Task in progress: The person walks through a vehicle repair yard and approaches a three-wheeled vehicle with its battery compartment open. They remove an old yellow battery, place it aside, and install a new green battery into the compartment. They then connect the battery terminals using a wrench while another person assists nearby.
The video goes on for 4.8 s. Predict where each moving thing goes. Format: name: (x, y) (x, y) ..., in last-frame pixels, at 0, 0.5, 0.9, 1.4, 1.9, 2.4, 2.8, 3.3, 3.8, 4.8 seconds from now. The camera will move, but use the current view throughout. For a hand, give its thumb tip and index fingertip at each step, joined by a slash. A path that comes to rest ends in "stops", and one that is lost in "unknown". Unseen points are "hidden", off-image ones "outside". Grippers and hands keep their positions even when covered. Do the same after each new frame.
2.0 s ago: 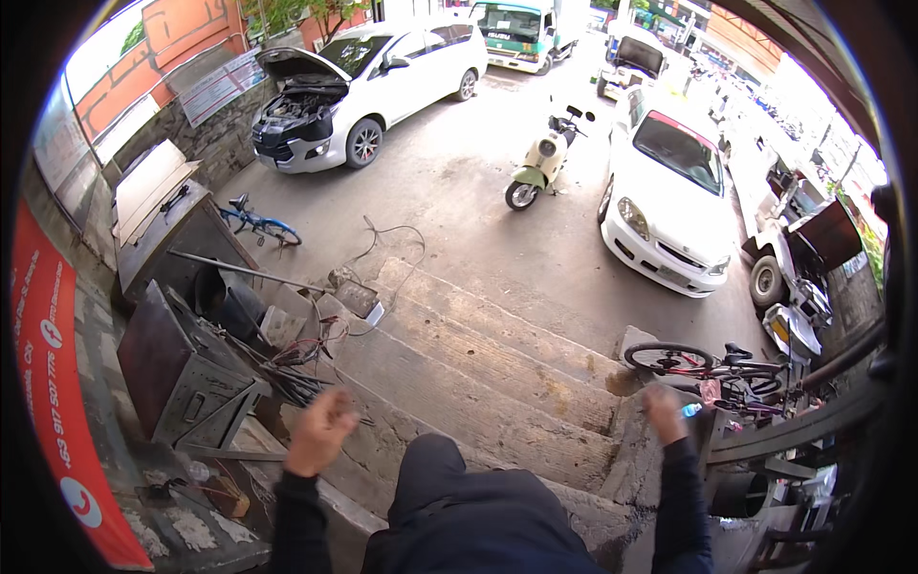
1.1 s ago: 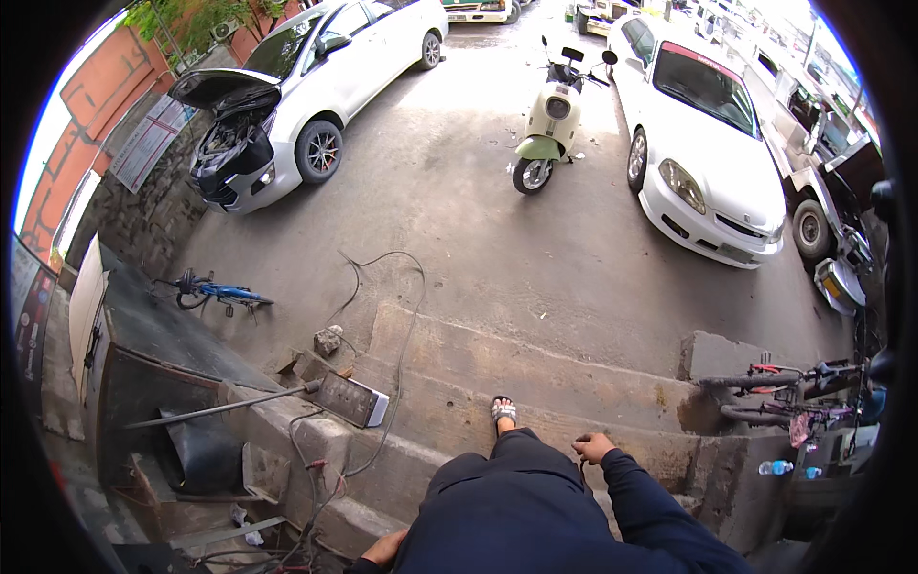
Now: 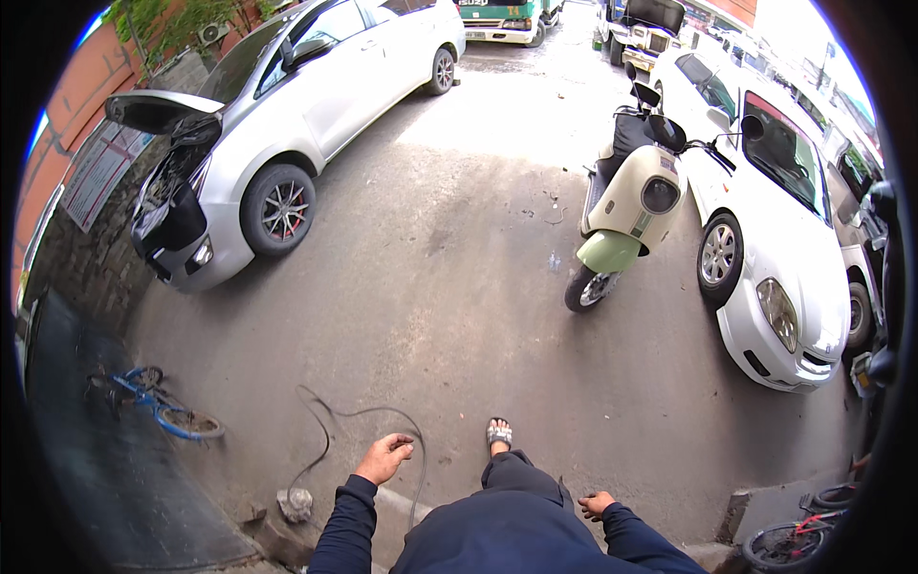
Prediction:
left hand: (410, 451)/(409, 445) (385, 390)/(383, 398) (415, 178)/(413, 183) (443, 177)/(439, 185) (495, 90)/(494, 94) (491, 95)/(489, 99) (506, 69)/(505, 72) (526, 63)/(524, 66) (542, 49)/(540, 51) (557, 38)/(557, 40)
right hand: (576, 500)/(578, 504) (548, 304)/(552, 310) (540, 300)/(541, 312) (545, 134)/(548, 140) (568, 162)/(572, 170) (566, 78)/(568, 83) (560, 90)/(562, 95) (577, 61)/(578, 64) (582, 64)/(583, 68) (593, 48)/(594, 50)

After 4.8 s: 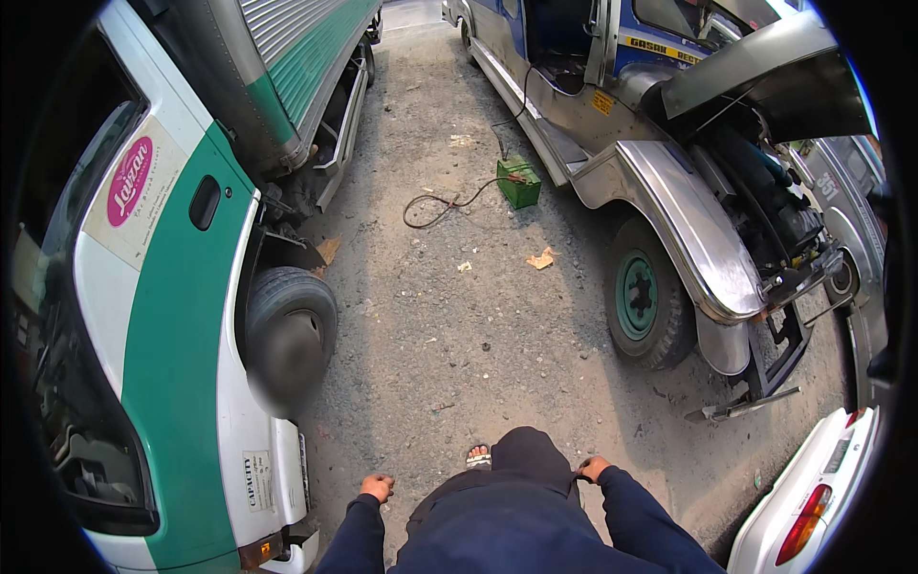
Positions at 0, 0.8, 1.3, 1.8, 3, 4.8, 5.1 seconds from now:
black jumper cable: (514, 119) (514, 119) (514, 119) (514, 119) (514, 110) (474, 154) (482, 189)
left hand: (392, 480)/(391, 480) (359, 294)/(359, 298) (370, 141)/(370, 144) (397, 134)/(397, 138) (464, 72)/(462, 77) (470, 90)/(470, 93) (490, 88)/(493, 93)
right hand: (575, 473)/(578, 471) (484, 164)/(488, 168) (489, 227)/(492, 237) (504, 104)/(509, 110) (559, 75)/(568, 82) (417, 111)/(418, 114) (397, 133)/(403, 146)

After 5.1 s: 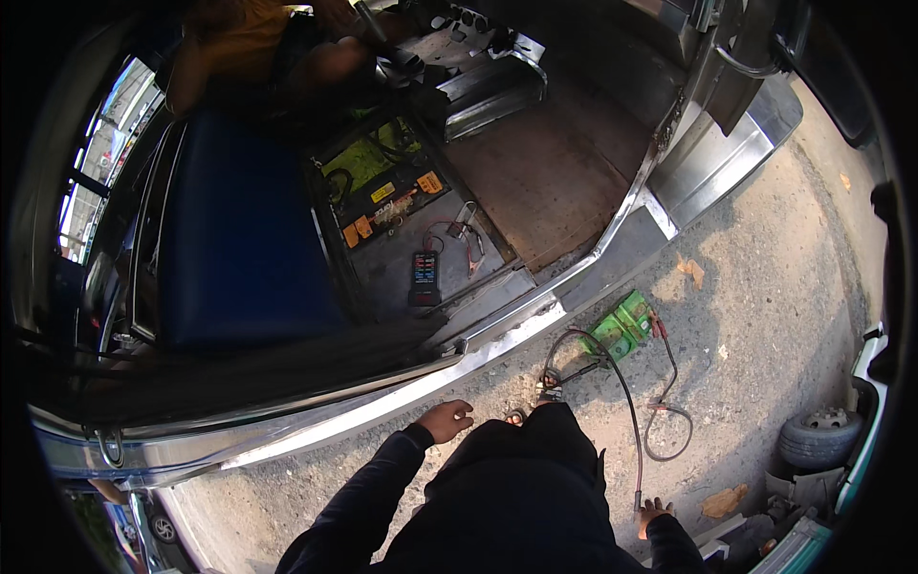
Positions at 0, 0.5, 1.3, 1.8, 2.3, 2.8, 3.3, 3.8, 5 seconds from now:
black jumper cable: (617, 370) (601, 348) stops
left hand: (470, 422)/(467, 411) (501, 384)/(501, 363) (483, 365)/(480, 346) (541, 414)/(529, 409) (771, 308)/(767, 298) (681, 371)/(675, 374) (694, 409)/(686, 418) (739, 244)/(728, 246) (663, 462)/(650, 463)
right hand: (636, 526)/(639, 506) (622, 331)/(627, 318) (631, 371)/(636, 363) (692, 502)/(691, 506) (765, 409)/(763, 411) (810, 267)/(806, 267) (802, 291)/(798, 288) (815, 335)/(811, 338) (703, 279)/(691, 273)

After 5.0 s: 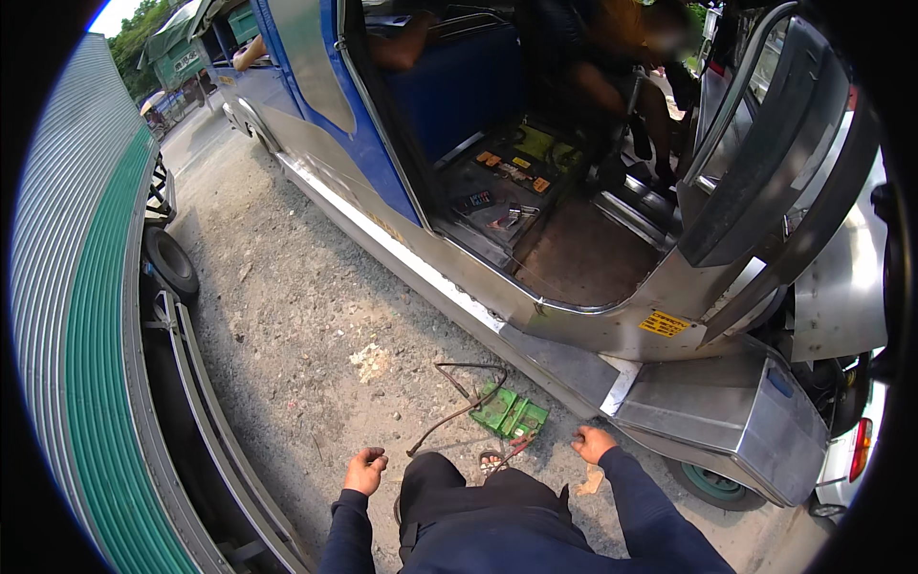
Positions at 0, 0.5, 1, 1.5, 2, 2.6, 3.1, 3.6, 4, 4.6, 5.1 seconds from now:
left hand: (387, 459)/(384, 451) (358, 366)/(359, 359) (348, 279)/(353, 273) (418, 256)/(431, 249) (490, 215)/(492, 209) (491, 202)/(501, 195) (488, 203)/(500, 198) (484, 197)/(498, 190) (486, 195)/(494, 191) (485, 200)/(494, 181) (473, 193)/(475, 183)
right hand: (574, 445)/(576, 436) (479, 319)/(486, 316) (482, 314)/(491, 314) (513, 270)/(521, 270) (548, 219)/(551, 217) (551, 198)/(556, 197) (546, 301)/(552, 310) (427, 434)/(433, 452) (445, 396)/(458, 420) (510, 360)/(523, 369) (572, 162)/(576, 168)

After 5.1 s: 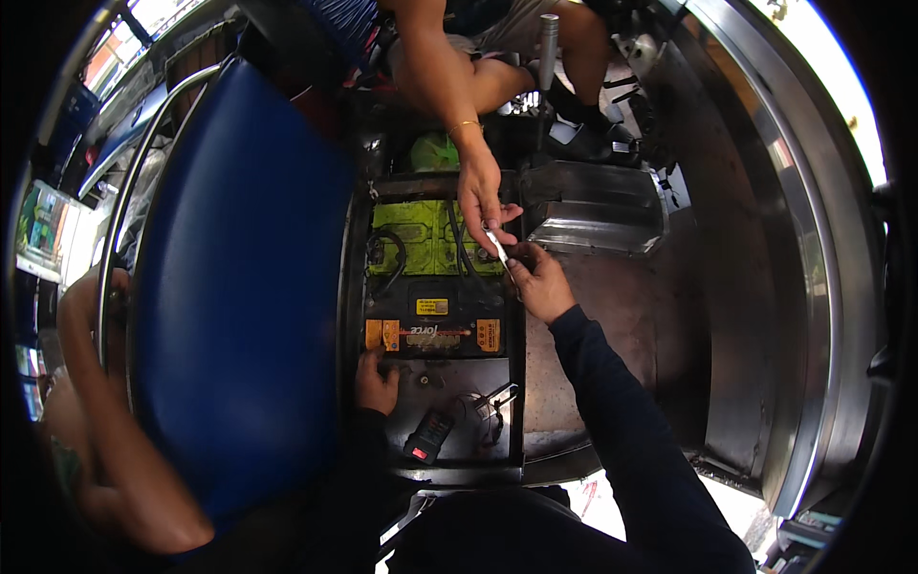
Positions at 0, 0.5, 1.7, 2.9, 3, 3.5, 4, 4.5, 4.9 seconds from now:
silver wrench: (501, 251) (529, 294) (510, 281) (495, 284) (497, 287) (494, 284) (499, 288) (504, 293) (528, 301)
black double battery cable with terminal: (463, 251) (463, 251) (463, 251) (463, 251) (463, 251) (463, 251) (463, 251) (463, 251) (446, 237)
left hand: (390, 368)/(380, 350) (488, 323)/(489, 287) (495, 320)/(502, 284) (490, 323)/(494, 286) (487, 323)/(490, 287) (485, 323)/(494, 280) (488, 319)/(492, 271) (483, 320)/(477, 282) (481, 313)/(475, 283)
right hand: (511, 262)/(514, 252) (539, 303)/(542, 304) (517, 275)/(523, 276) (509, 290)/(511, 288) (507, 298)/(509, 297) (508, 282)/(511, 277) (517, 278)/(516, 272) (513, 308)/(517, 310) (496, 303)/(501, 304)

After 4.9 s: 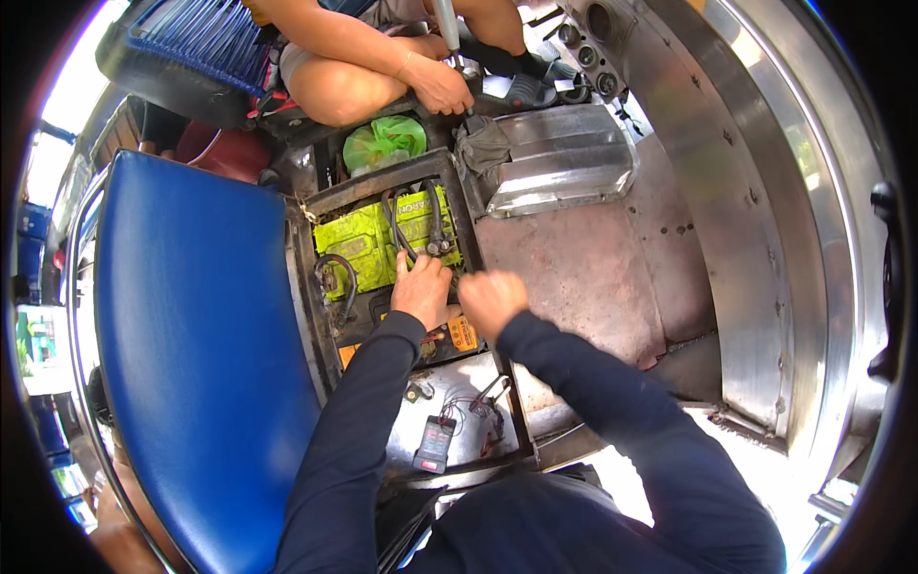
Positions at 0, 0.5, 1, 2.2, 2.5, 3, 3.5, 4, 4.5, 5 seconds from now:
silver wrench: (504, 280) (540, 283) (564, 342) (564, 336) (555, 307) (351, 300) (351, 295) hidden hidden hidden
black double battery cable with terminal: (400, 237) (402, 234) (398, 236) (488, 165) (455, 203) stops
left hand: (457, 306)/(443, 276) (458, 311)/(444, 281) (462, 309)/(443, 283) (490, 187)/(478, 156) (459, 321)/(450, 298) (372, 322)/(333, 312) (371, 317)/(344, 310) stops
right hand: (468, 296)/(473, 295) (553, 298)/(556, 295) (571, 353)/(573, 348) (573, 348)/(575, 342) (564, 321)/(563, 310) (367, 307)/(360, 294) (351, 279)/(361, 275) (358, 297)/(366, 281) (359, 289)/(368, 281) (357, 324)/(361, 317)

